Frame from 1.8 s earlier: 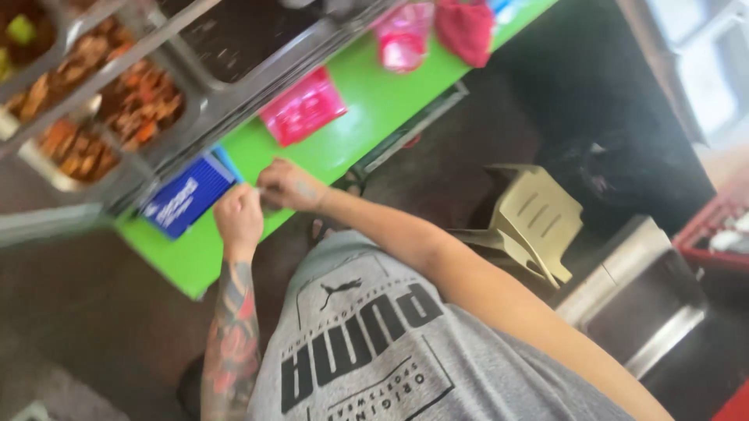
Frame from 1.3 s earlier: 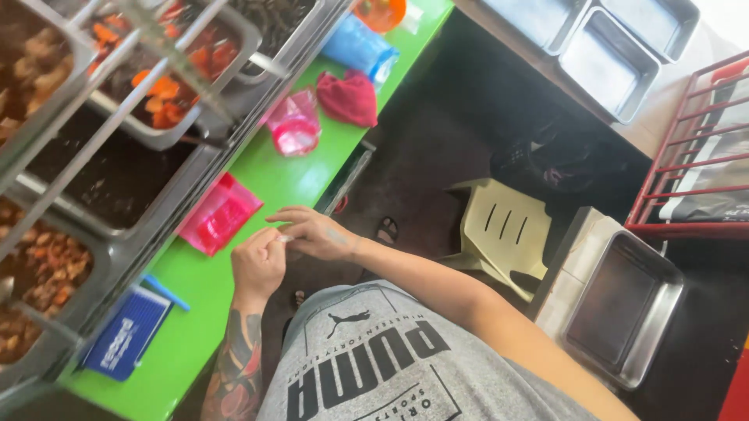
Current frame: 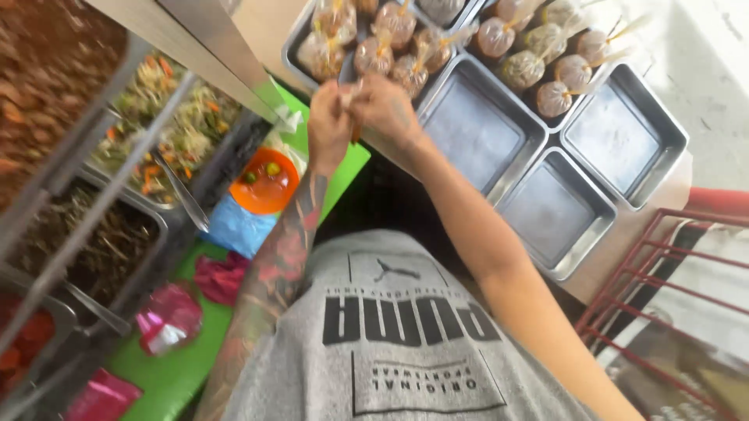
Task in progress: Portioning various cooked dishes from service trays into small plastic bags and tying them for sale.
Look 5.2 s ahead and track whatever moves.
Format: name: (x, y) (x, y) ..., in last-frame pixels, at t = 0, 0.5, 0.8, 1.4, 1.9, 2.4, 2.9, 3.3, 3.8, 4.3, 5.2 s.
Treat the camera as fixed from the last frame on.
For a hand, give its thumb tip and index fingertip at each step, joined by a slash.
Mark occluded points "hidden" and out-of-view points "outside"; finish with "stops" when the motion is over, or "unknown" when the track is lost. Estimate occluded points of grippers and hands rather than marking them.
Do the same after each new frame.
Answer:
tied bag of orange-brown stew: (349, 117) (355, 95) (356, 83) (355, 89) stops
red cleaning cloth: (220, 278) (220, 278) (220, 278) (220, 278) (220, 278) (220, 278) (220, 278) (220, 278) (230, 277) outside outside
left hand: (346, 102)/(342, 87) (355, 74)/(357, 74) (358, 65)/(356, 68) (354, 79)/(352, 79) (362, 107)/(336, 82) (359, 201)/(354, 186) (336, 284)/(331, 271) (298, 346)/(292, 332) outside outside outside
right hand: (352, 107)/(353, 104) (376, 57)/(382, 41) (384, 39)/(386, 58) (379, 44)/(374, 43) (372, 73)/(381, 57) (387, 144)/(386, 130) (341, 274)/(338, 264) (301, 344)/(298, 331) (251, 301)/(232, 290) outside outside

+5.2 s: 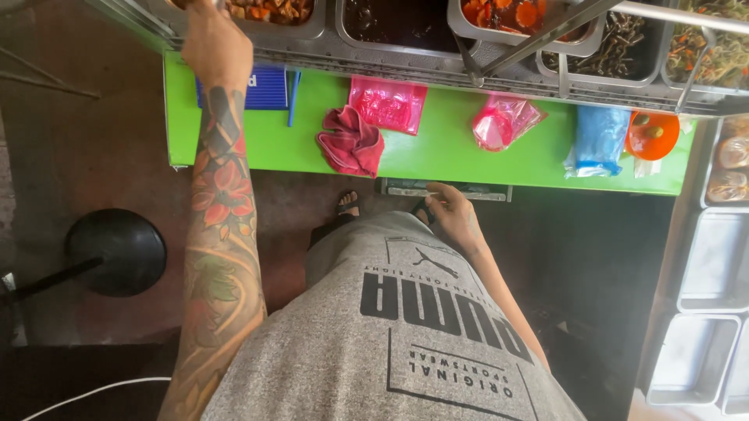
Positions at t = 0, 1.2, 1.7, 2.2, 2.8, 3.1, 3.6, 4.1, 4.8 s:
metal serving spoon: hidden (235, 13) (227, 29) hidden hidden hidden hidden hidden hidden
small pink packet of plastic bags: (504, 122) (504, 122) (504, 122) (489, 121) (486, 113) (470, 111) (501, 116) stops
empty clear plastic bag: hidden hidden hidden hidden hidden (477, 140) (477, 144) (444, 189) (457, 199)
left hand: (220, 7)/outside (237, 28)/(214, 3) (358, 156)/(357, 143) (474, 149)/(478, 148) (478, 148)/(478, 143) (472, 126)/(471, 126) (478, 126)/(471, 127) (460, 169)/(453, 162) (399, 158)/(402, 155)
right hand: (428, 201)/(425, 189) (397, 181)/(395, 169) (454, 160)/(458, 149) (477, 147)/(484, 140) (485, 147)/(491, 137) (461, 152)/(470, 136) (539, 130)/(519, 118) (471, 159)/(459, 168) (543, 193)/(523, 209)

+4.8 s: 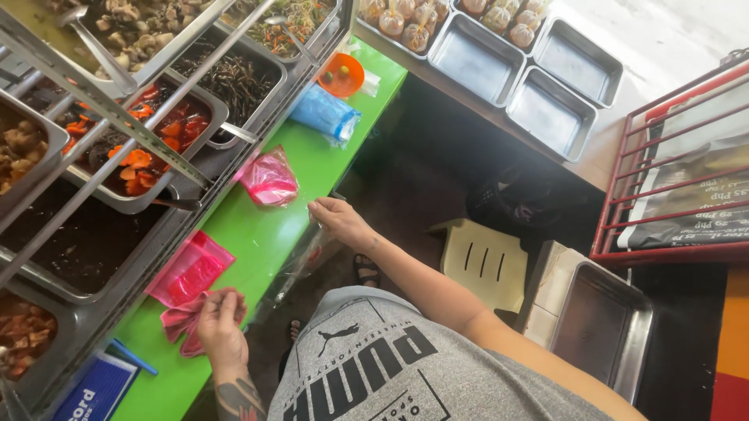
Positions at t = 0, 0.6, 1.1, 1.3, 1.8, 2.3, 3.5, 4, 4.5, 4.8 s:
empty clear plastic bag: (287, 267) (302, 233) (371, 156) (373, 127) (370, 93) (377, 61) (365, 66) stops
left hand: (231, 295)/(230, 292) (261, 239)/(276, 253) (355, 155)/(357, 161) (358, 125)/(358, 131) (346, 94)/(344, 102) (359, 67)/(359, 75) (348, 73)/(347, 81) (345, 74)/(344, 81) (347, 72)/(347, 79) (346, 77)/(346, 85)
right hand: (308, 204)/(317, 222) (368, 194)/(366, 200) (434, 96)/(434, 95) (444, 54)/(443, 54) outside outside unknown

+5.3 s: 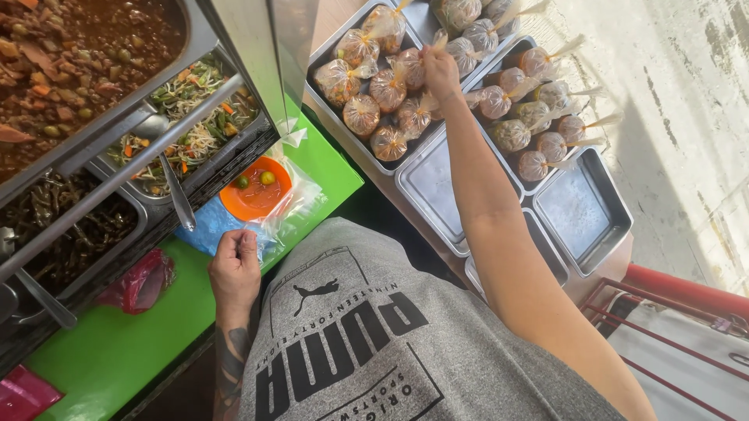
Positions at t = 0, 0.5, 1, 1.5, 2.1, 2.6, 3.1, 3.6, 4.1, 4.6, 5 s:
tied bag of orange-brown stew: (362, 115) (362, 115) (362, 115) (362, 115) (362, 115) (362, 115) (382, 103) (418, 93) (365, 113) stops
tied bag of reddish-brown stew: (387, 89) (386, 85) (425, 66) (438, 69) (388, 80) stops
empty clear plastic bag: (287, 210) (288, 217) (290, 221) (294, 216) (287, 214) (286, 215) (282, 220) (288, 219) (282, 224) (277, 258) (274, 351)
left hand: (250, 236)/(251, 239) (256, 236)/(257, 241) (255, 241)/(256, 244) (257, 236)/(258, 238) (252, 240)/(253, 245) (254, 239)/(253, 242) (250, 246)/(249, 248) (255, 241)/(255, 244) (252, 245)/(252, 247) (250, 273)/(254, 273) (231, 326)/(235, 330)
right hand: (426, 44)/(418, 61) (389, 72)/(393, 71) (468, 54)/(452, 58) (480, 43)/(456, 46) (414, 82)/(402, 69) (367, 112)/(385, 116) (400, 87)/(391, 92) (461, 88)/(437, 78) (364, 90)/(371, 108) (281, 285)/(266, 227) (266, 339)/(272, 335)

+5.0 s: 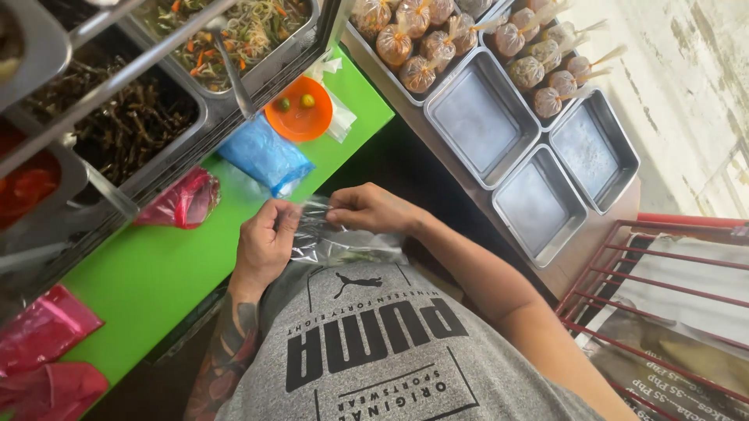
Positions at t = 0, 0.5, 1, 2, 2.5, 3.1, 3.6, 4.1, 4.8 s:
empty clear plastic bag: (334, 237) (286, 284) (225, 319) outside outside (219, 387) (149, 403) outside (199, 400)
left hand: (293, 211)/(295, 218) (235, 304)/(251, 305) (214, 356)/(217, 366) outside outside outside outside outside (192, 417)/(183, 419)
right hand: (328, 221)/(331, 223) (349, 262)/(341, 245) (214, 397)/(218, 368) outside (200, 420)/(188, 417) (238, 381)/(224, 374) (179, 397)/(173, 392) outside (208, 406)/(209, 401)

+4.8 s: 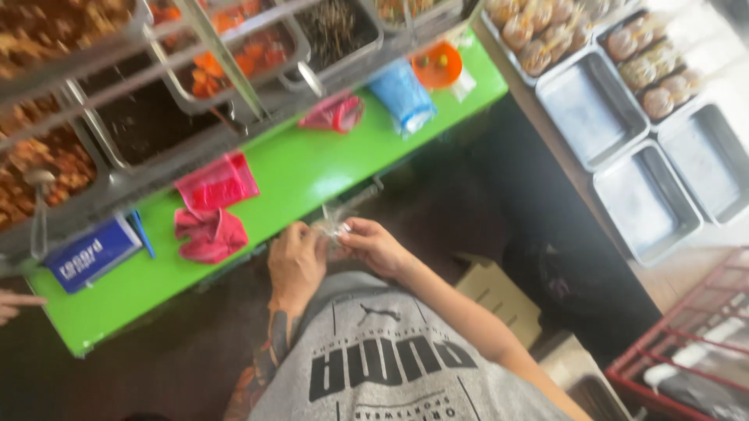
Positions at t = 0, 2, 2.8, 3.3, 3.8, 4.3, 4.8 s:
empty clear plastic bag: (332, 230) (468, 81) (320, 183) (244, 224) (221, 199) (207, 180) (217, 161)
metal tongs: hidden hidden (61, 340) outside outside hidden hidden
left hand: (325, 242)/(318, 241) outside (122, 369)/(122, 376) (27, 385)/(17, 394) outside (241, 310)/(249, 313) (200, 289)/(196, 286)
right hand: (338, 238)/(338, 237) (480, 73)/(478, 74) (332, 166)/(323, 169) (257, 207)/(251, 209) (231, 184)/(230, 183) (219, 167)/(218, 170) (224, 152)/(224, 147)

